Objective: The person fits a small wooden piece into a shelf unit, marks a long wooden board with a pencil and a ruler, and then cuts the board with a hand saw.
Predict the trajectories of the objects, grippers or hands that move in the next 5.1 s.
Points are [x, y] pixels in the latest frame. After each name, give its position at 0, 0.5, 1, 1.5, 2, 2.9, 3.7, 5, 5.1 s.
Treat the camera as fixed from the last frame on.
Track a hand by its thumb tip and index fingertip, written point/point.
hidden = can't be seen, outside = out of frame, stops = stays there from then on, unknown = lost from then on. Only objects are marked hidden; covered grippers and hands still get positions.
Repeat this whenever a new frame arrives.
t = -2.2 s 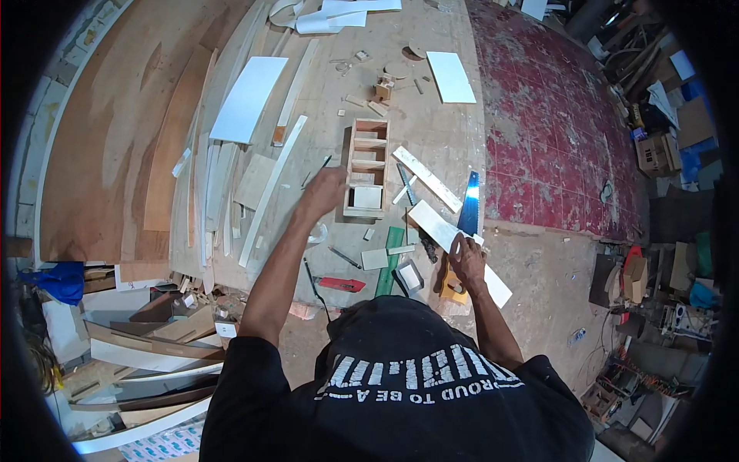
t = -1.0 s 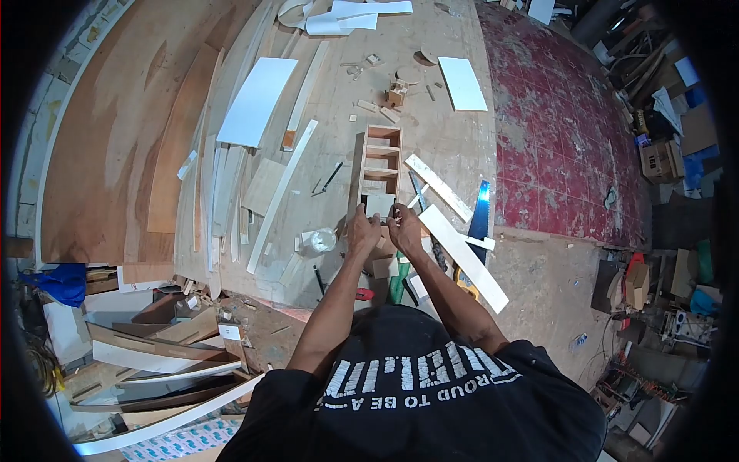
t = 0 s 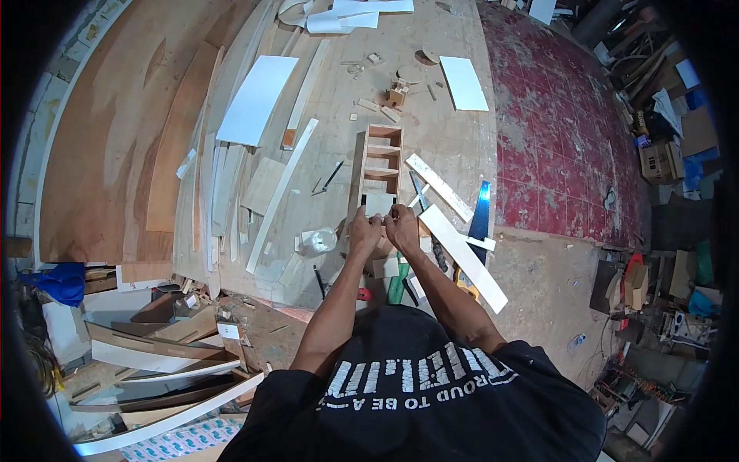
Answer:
long pale wooden board: [465, 258] [465, 258] [465, 258] [469, 260] [462, 245] hidden [437, 377] hidden hidden
small wooden drawer box: [379, 206] [378, 205] [384, 220] [417, 205] [410, 202] [438, 225] [390, 318] [352, 333] [357, 323]
left hand: [379, 214]/[362, 207] [378, 214]/[363, 206] [374, 222]/[370, 220] [403, 263]/[401, 266] [366, 289]/[363, 286] [372, 302]/[368, 294] [379, 337]/[384, 301] [340, 352]/[339, 322] [342, 340]/[344, 311]
right hand: [387, 217]/[391, 210] [386, 217]/[390, 214] [394, 226]/[402, 217] [424, 245]/[432, 229] [415, 218]/[419, 187] [439, 240]/[446, 231] [392, 357]/[404, 331] [349, 373]/[351, 348] [358, 361]/[359, 339]

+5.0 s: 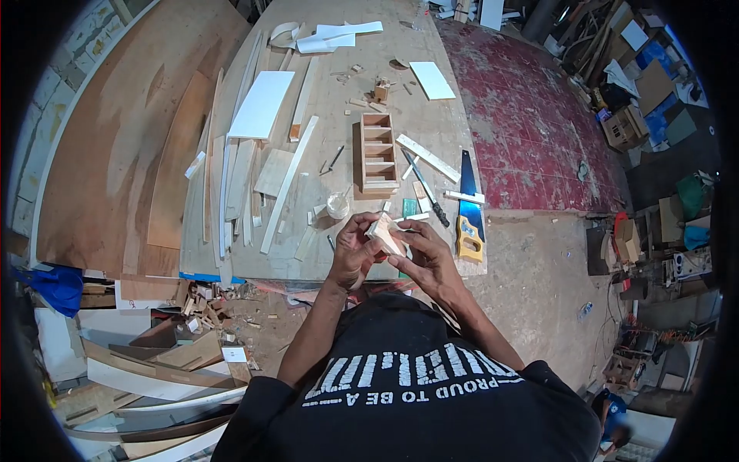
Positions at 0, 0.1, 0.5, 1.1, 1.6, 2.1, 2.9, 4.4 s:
long pale wooden board: hidden hidden [438, 252] [448, 186] [433, 167] stops
small wooden drawer box: [387, 236] [388, 234] [421, 222] [422, 216] stops
left hand: [381, 242]/[376, 214] [379, 239]/[377, 215] [380, 232]/[373, 220] [383, 184]/[373, 178] [375, 181]/[364, 176] stops
right hand: [394, 261]/[391, 234] [399, 253]/[396, 233] [425, 224]/[430, 216] [438, 203]/[433, 175] [424, 178]/[416, 164] stops

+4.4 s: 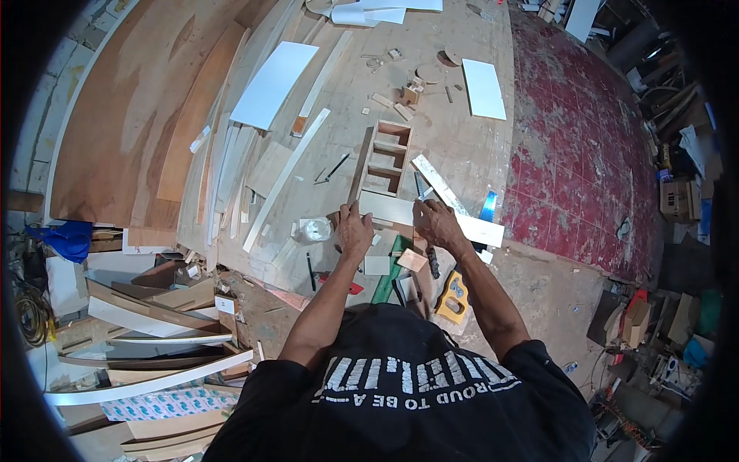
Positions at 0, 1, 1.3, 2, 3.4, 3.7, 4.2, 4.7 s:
dark pencil: [338, 248] [338, 248] [338, 248] hidden [408, 197] [408, 200] [415, 190] [413, 187]
right hand: [423, 231]/[419, 201] [422, 232]/[419, 201] [422, 232]/[419, 201] [360, 280]/[353, 267] [405, 195]/[403, 196] [404, 200]/[402, 199] [409, 187]/[409, 195] [405, 187]/[404, 193]

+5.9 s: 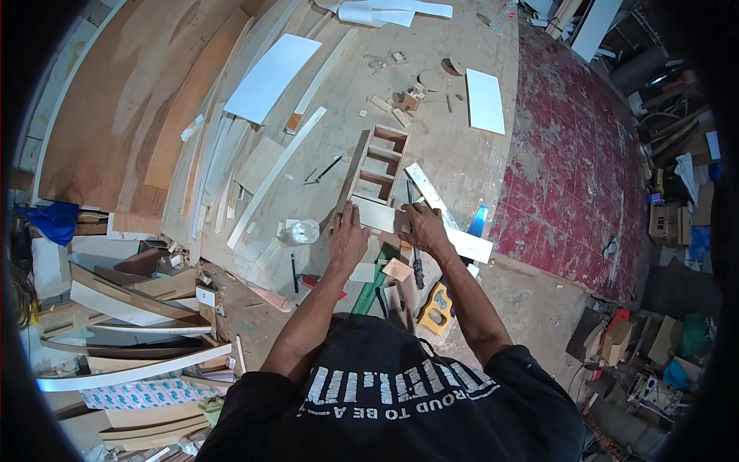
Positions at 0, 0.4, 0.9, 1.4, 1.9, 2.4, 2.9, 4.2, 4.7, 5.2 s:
long pale wooden board: [421, 229] [425, 231] [419, 248] [415, 250] [414, 252] [410, 257] [410, 255] [413, 250] stops
dark pencil: [409, 210] [406, 206] [396, 229] [396, 228] [396, 230] [393, 234] [394, 233] [397, 227] stops
left hand: [368, 231]/[354, 208] [369, 229]/[354, 205] [356, 241]/[341, 217] [356, 234]/[339, 217] [352, 232]/[338, 218] [344, 232]/[338, 220] [342, 230]/[337, 219] [347, 224]/[341, 214] [347, 224]/[340, 217] [350, 225]/[339, 221]
right hand: [400, 235]/[406, 210] [402, 239]/[403, 214] [396, 252]/[394, 234] [395, 258]/[394, 232] [395, 261]/[394, 234] [392, 267]/[392, 239] [389, 266]/[390, 237] [394, 260]/[395, 234] stops

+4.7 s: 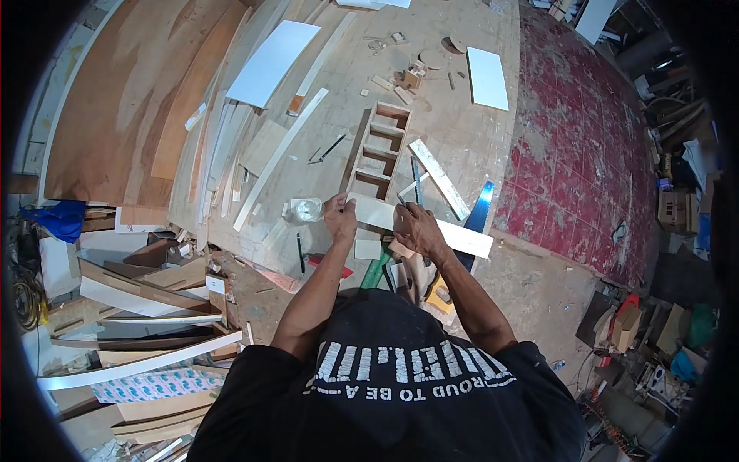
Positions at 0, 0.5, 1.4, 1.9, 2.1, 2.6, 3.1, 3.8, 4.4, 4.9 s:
long pale wooden board: [419, 225] [419, 225] [426, 184] [424, 197] stops
dark pencil: [402, 202] [402, 203] [412, 158] [408, 174] stops
left hand: [352, 202]/[344, 195] [355, 201]/[344, 199] [343, 182]/[346, 172] [345, 193]/[344, 187] [345, 193]/[343, 186] [346, 193]/[345, 187] [352, 186]/[346, 185] stops
right hand: [399, 236]/[400, 208] [398, 237]/[399, 208] [409, 192]/[409, 165] [406, 206]/[406, 180] stops

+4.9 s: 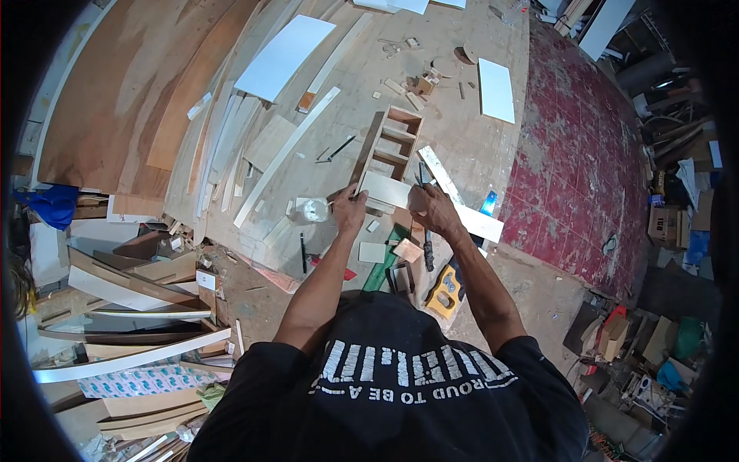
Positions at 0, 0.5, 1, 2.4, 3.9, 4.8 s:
long pale wooden board: [432, 206] [434, 204] [432, 206] hidden [433, 205] [449, 223]
dark pencil: [419, 182] [419, 182] [424, 187] [394, 214] [405, 204] hidden
right hand: [415, 213]/[416, 188] [415, 213]/[415, 188] [426, 202]/[422, 185] [394, 230]/[394, 220] [405, 224]/[404, 212] [436, 236]/[433, 203]

